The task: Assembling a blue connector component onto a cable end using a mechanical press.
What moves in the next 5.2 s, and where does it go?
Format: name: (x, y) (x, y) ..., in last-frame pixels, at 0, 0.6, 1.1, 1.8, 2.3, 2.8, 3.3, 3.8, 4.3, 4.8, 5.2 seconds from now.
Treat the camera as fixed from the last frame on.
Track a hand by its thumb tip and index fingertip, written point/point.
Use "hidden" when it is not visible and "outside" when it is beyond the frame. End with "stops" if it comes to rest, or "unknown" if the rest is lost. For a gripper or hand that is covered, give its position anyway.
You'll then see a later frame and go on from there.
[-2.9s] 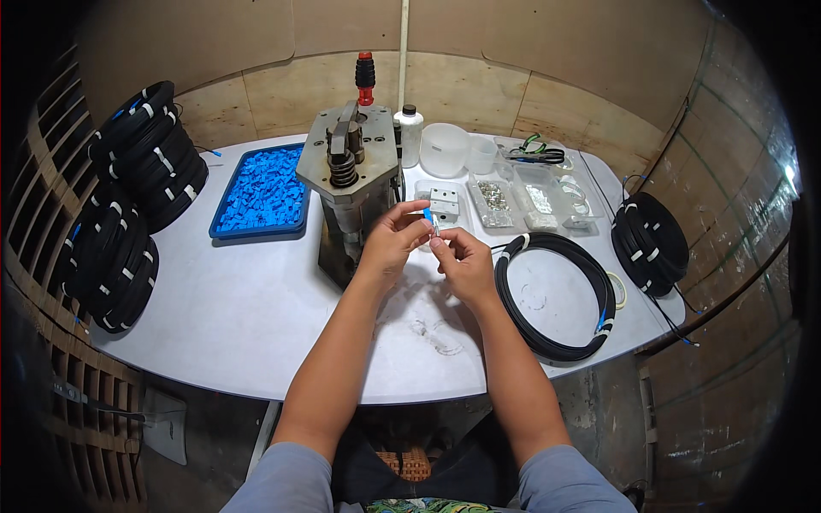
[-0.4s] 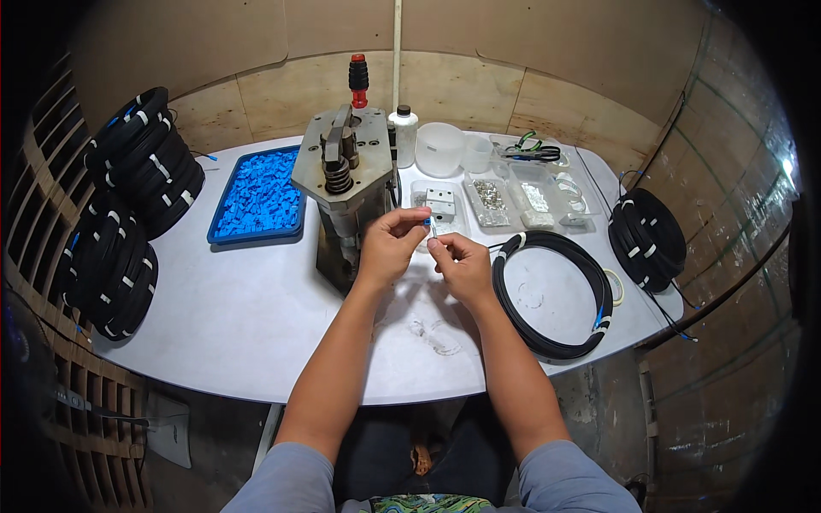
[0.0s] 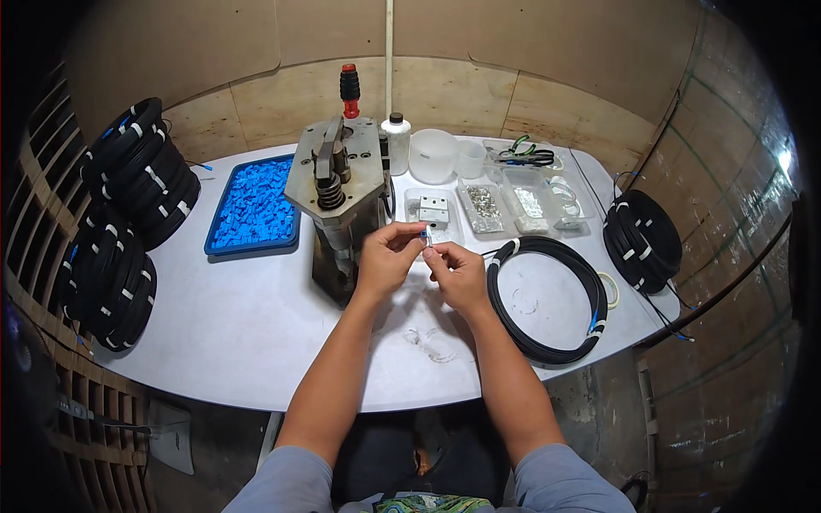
left hand: (422, 241)/(423, 230) (420, 241)/(419, 229) (416, 243)/(416, 232) (420, 240)/(417, 227) (409, 234)/(410, 229) stops

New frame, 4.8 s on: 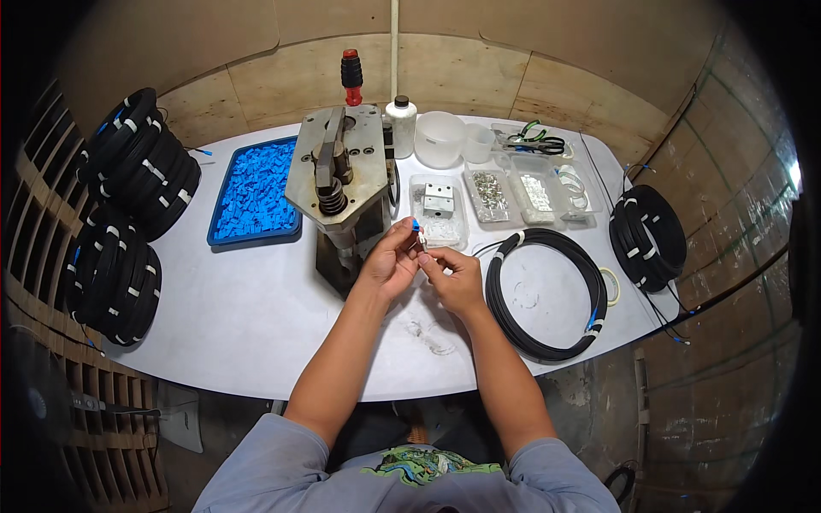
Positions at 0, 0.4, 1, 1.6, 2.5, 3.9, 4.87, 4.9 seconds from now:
small blue connector: (416, 224) (418, 225) (420, 225) (420, 225) (417, 221) (427, 229) (429, 237) (430, 238)
left hand: (405, 222)/(410, 223) (409, 226)/(413, 222) (411, 225)/(415, 219) (412, 225)/(415, 217) (422, 231)/(417, 216) (427, 236)/(425, 223) (422, 232)/(427, 225) (421, 231)/(428, 225)

